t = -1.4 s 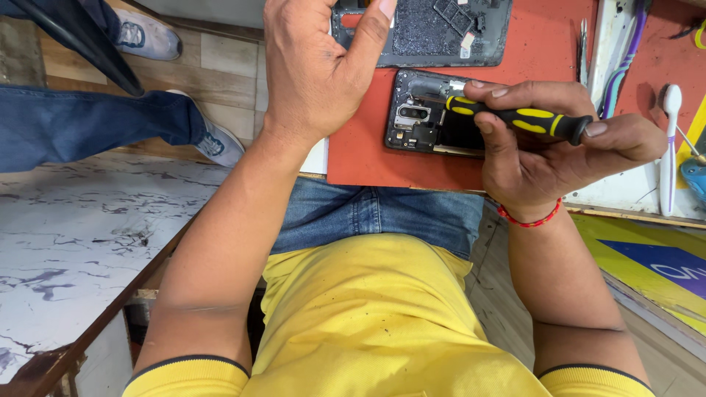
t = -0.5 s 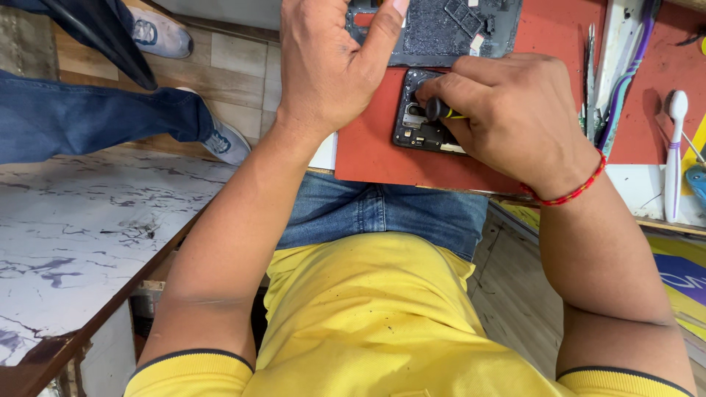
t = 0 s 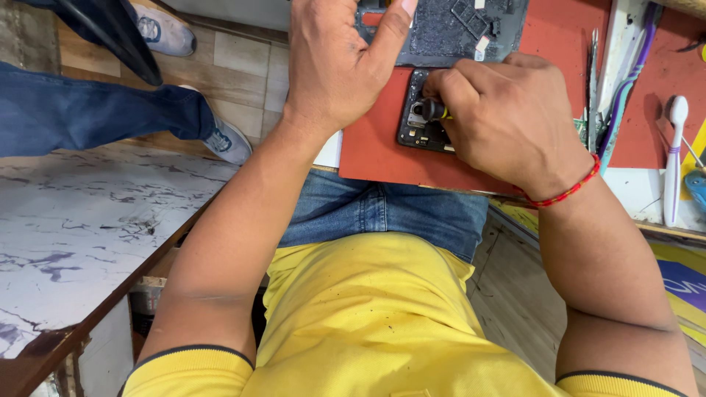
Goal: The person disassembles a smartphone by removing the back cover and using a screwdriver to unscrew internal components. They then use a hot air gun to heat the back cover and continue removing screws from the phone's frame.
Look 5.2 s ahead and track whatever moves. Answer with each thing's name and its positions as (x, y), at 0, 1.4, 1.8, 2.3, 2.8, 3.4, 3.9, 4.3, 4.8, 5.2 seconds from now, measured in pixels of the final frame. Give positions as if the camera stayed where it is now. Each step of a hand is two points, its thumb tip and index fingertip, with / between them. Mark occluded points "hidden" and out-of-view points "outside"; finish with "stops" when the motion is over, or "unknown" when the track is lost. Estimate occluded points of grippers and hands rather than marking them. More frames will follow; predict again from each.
black and yellow screwdriver: (438, 110) (591, 77) (552, 97) (527, 105) (517, 108) (540, 122) hidden hidden hidden (643, 116)
left hand: (407, 0)/(390, 5) (411, 1)/outside (407, 6)/outside (409, 10)/outside (409, 10)/(403, 3) (411, 10)/(405, 3) outside (418, 3)/outside stops
right hand: (447, 106)/(439, 88) (525, 87)/(618, 44) (477, 107)/(585, 86) (472, 107)/(576, 94) (468, 110)/(563, 101) (454, 110)/(499, 98) (464, 99)/(478, 54) (466, 93)/(488, 54) (467, 92)/(502, 43) (478, 93)/(519, 51)

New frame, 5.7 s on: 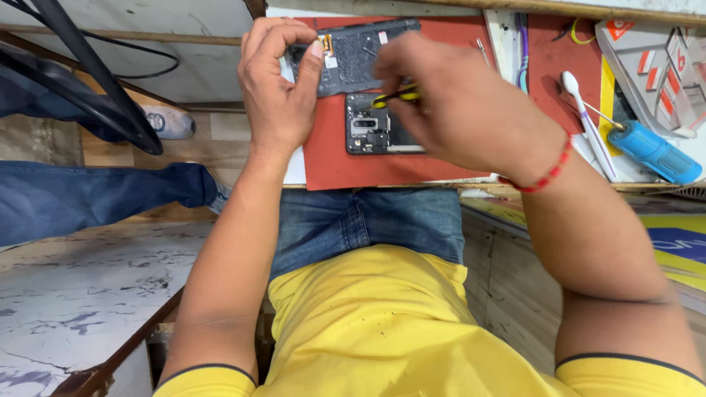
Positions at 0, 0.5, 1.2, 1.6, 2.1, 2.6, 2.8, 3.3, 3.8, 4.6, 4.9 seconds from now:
black and yellow screwdriver: (402, 95) (519, 96) (534, 80) stops
black phone back cover: (353, 57) (358, 61) (374, 59) (384, 61) (385, 58) (378, 63) (376, 68) (368, 60) (363, 57) stops
small black bracket: (401, 56) (401, 56) (423, 60) (435, 62) hidden hidden hidden hidden hidden hidden hidden
left hand: (318, 47)/(311, 42) (321, 53)/(313, 43) (369, 69)/(374, 50) (371, 61)/(370, 43) (374, 49)/(367, 36) (365, 41)/(370, 28) (367, 52)/(362, 42) (355, 75)/(354, 67) (357, 80)/(353, 68) (353, 84)/(351, 71) (353, 86)/(351, 75)
right hand: (406, 102)/(411, 73) (534, 109)/(537, 114) (404, 67)/(406, 59) (449, 65)/(453, 66) (466, 82)/(468, 81) (402, 42)/(401, 36) (391, 43)/(386, 34) (396, 48)/(393, 38) (389, 48)/(390, 46) (385, 44)/(389, 37) (382, 39)/(394, 39)

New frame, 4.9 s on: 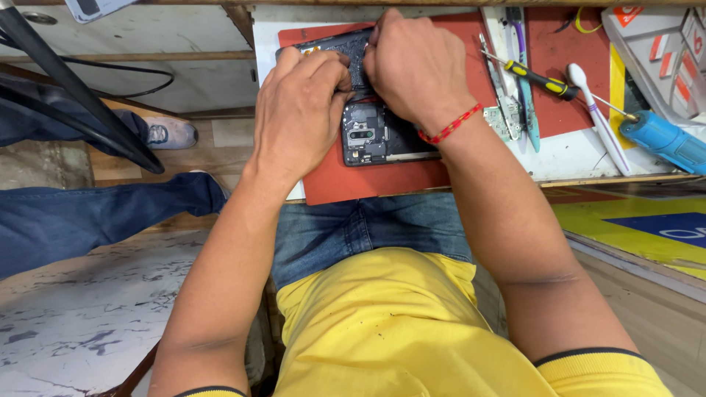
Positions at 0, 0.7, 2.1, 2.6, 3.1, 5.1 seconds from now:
left hand: (345, 96)/(342, 85) (348, 94)/(345, 84) (342, 81)/(351, 81) (351, 25)/(351, 18) outside (354, 96)/(344, 70)
right hand: (373, 44)/(385, 43) (371, 49)/(388, 46) (393, 80)/(398, 71) (395, 86)/(399, 78) (394, 80)/(403, 73) (403, 8)/outside

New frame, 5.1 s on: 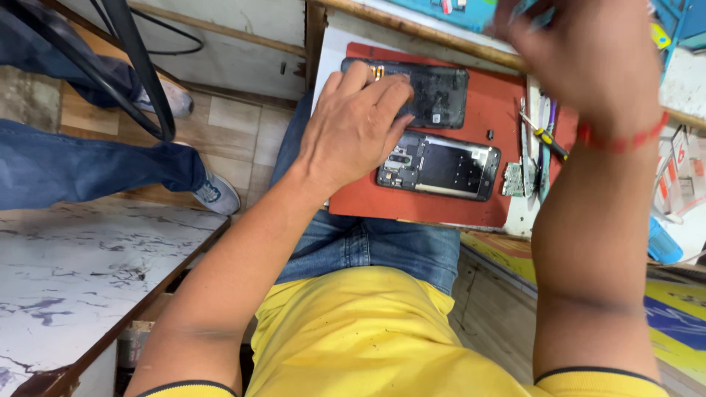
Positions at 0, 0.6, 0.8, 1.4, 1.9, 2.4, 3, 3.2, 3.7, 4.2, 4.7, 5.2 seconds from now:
black and yellow screwdriver: (547, 139) (547, 139) (547, 139) (547, 139) (547, 139) (547, 139) (572, 144) (573, 150) (617, 158) (520, 105) (504, 88) (570, 100)
black phone back cover: (408, 94) (415, 99) (410, 102) (410, 103) (424, 98) (424, 96) (435, 91) (437, 89) (307, 55) (345, 73) (316, 100) (317, 108)
left hand: (407, 123)/(407, 98) (410, 124)/(409, 107) (405, 126)/(406, 116) (351, 92)/(346, 55) (375, 90)/(359, 75) (386, 95)/(379, 87) (391, 103)/(388, 98) (389, 102)/(384, 96) (279, 105)/(274, 102) (285, 123)/(283, 115) (282, 124)/(282, 118) (294, 122)/(293, 119)
right hand: (483, 59)/(493, 36) (449, 134)/(451, 70) (449, 138)/(450, 75) (450, 141)/(459, 78) (597, 182)/(609, 175) (549, 162)/(555, 159) (572, 159)/(579, 149) (582, 164)/(592, 153) (638, 162)/(653, 161) (514, 98)/(513, 87) (500, 82)/(495, 78) (551, 86)/(551, 89)

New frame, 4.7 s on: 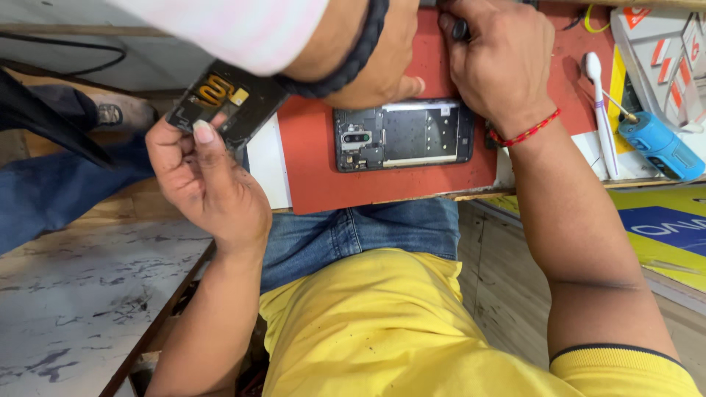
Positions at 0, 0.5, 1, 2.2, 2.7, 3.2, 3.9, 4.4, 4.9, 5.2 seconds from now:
black and yellow screwdriver: (460, 30) (563, 23) (620, 52) (470, 40) (518, 55) (524, 55) (417, 147) (413, 214) (439, 226) (459, 191)
black phone back cover: (240, 94) (242, 103) (254, 95) (289, 68) (288, 71) (284, 66) (307, 75) (377, 94) (400, 60) (363, 42)
left hand: (204, 131)/(204, 123) (211, 127)/(213, 123) (216, 121)/(213, 121) (222, 129)/(220, 120) (220, 126)/(218, 117) (215, 124)/(215, 116) (257, 122)/(251, 106) (311, 113)/(305, 101) (326, 78)/(325, 65) (305, 70)/(302, 58)
right hand: (454, 23)/(447, 19) (514, 14)/(515, 17) (544, 57)/(548, 48) (455, 29)/(444, 16) (487, 43)/(474, 29) (488, 57)/(491, 50) (414, 131)/(419, 128) (418, 194)/(411, 187) (435, 199)/(429, 191) (453, 170)/(446, 163)

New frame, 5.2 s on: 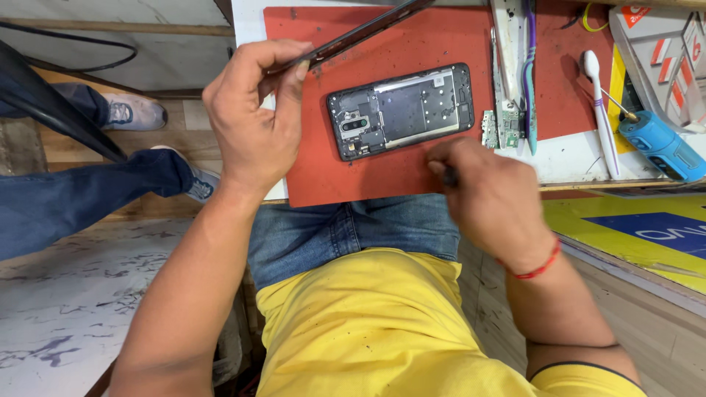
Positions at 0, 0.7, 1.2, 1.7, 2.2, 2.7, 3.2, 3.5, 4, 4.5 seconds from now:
black and yellow screwdriver: (450, 176) (490, 63) (394, 135) (402, 152) (391, 167) (386, 168) (393, 188) (381, 191) (471, 155) (384, 198)
black phone back cover: (359, 35) (385, 44) (387, 54) (390, 75) (382, 85) (385, 85) (384, 85) (385, 84) (388, 83) (395, 81)
left hand: (302, 62)/(299, 50) (313, 72)/(319, 57) (307, 84)/(314, 67) (327, 101)/(338, 88) (329, 116)/(338, 106) (330, 118)/(339, 109) (331, 119)/(340, 110) (331, 120)/(339, 110) (326, 120)/(336, 112) (342, 132)/(342, 111)
right hand: (449, 164)/(442, 157) (478, 62)/(472, 54) (362, 106)/(359, 94) (385, 121)/(384, 121) (381, 147)/(370, 139) (379, 148)/(367, 138) (401, 175)/(362, 146) (386, 169)/(363, 144) (386, 173)/(366, 140) (379, 180)/(364, 148)

